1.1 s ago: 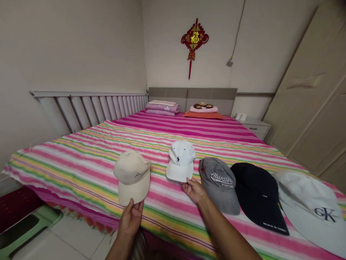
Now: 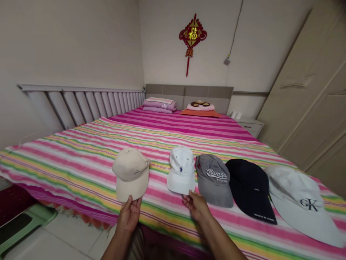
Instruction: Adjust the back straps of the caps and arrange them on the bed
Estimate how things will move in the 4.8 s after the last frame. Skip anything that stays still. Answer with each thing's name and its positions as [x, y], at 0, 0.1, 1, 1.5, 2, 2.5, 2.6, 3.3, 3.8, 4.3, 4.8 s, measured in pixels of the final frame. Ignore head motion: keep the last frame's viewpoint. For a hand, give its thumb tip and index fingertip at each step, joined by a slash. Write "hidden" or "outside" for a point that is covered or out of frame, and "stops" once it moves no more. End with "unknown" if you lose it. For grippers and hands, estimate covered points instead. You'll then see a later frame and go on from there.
beige cap: [131, 174] [131, 174] [164, 217] [185, 238] [201, 251] outside outside outside outside outside outside
right hand: [187, 188]/[190, 192] [187, 191]/[191, 194] [190, 205]/[183, 200] [217, 230]/[208, 220] [232, 256]/[213, 233] [248, 253]/[240, 244] [245, 251]/[239, 246] [250, 236]/[242, 230] [251, 222]/[243, 220] [234, 223]/[232, 231] [232, 221]/[232, 231]

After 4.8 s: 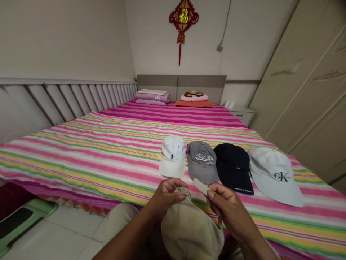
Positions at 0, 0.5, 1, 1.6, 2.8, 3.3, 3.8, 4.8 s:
left hand: [186, 197]/[186, 187] [180, 193]/[184, 184] [182, 195]/[184, 185] [187, 197]/[187, 187] [193, 204]/[192, 191] [193, 203]/[192, 191] [192, 205]/[191, 193] [191, 206]/[190, 194]
right hand: [207, 190]/[208, 198] [198, 189]/[202, 199] [196, 191]/[201, 201] [194, 193]/[202, 202] [193, 194]/[199, 202] [195, 193]/[198, 201] [197, 192]/[199, 203] [196, 196]/[197, 202]

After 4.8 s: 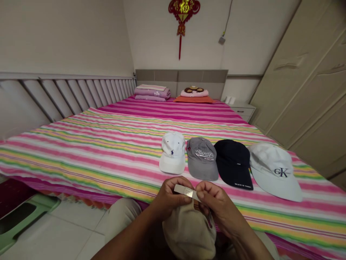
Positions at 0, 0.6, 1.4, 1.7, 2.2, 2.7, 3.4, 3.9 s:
left hand: [191, 202]/[190, 189] [190, 205]/[191, 193] [192, 203]/[191, 192] [191, 203]/[190, 192] [194, 202]/[190, 191] [193, 203]/[190, 191] [190, 196]/[191, 193] [186, 189]/[182, 192]
right hand: [196, 191]/[197, 197] [195, 194]/[199, 199] [194, 193]/[199, 199] [194, 193]/[198, 199] [195, 192]/[197, 199] [194, 195]/[199, 201] [196, 192]/[199, 192] [198, 186]/[197, 187]

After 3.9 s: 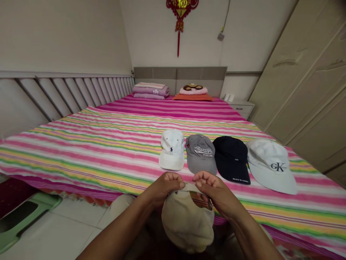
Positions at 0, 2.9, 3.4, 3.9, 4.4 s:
beige cap: [187, 218] hidden [197, 186] [166, 175] [143, 152]

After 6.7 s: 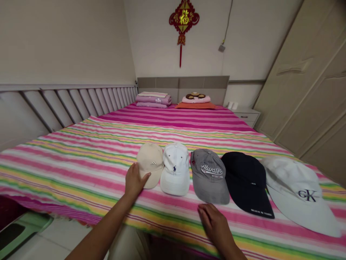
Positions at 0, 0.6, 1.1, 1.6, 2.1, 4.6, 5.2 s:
right hand: [201, 209]/[200, 210] [215, 197]/[219, 201] [225, 205]/[222, 209] [256, 209]/[261, 209] [278, 217]/[277, 219] [287, 219]/[300, 218] [282, 222]/[286, 220]

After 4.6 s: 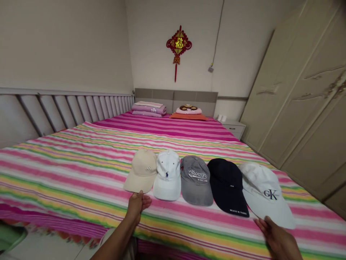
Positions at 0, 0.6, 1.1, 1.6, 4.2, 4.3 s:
beige cap: [142, 171] [142, 170] [143, 169] [143, 169] [165, 213] [169, 210]
left hand: [144, 191]/[145, 195] [144, 190]/[145, 195] [160, 225]/[160, 222] [148, 198]/[137, 184] unknown
right hand: [260, 218]/[269, 216] [255, 220]/[258, 218] unknown

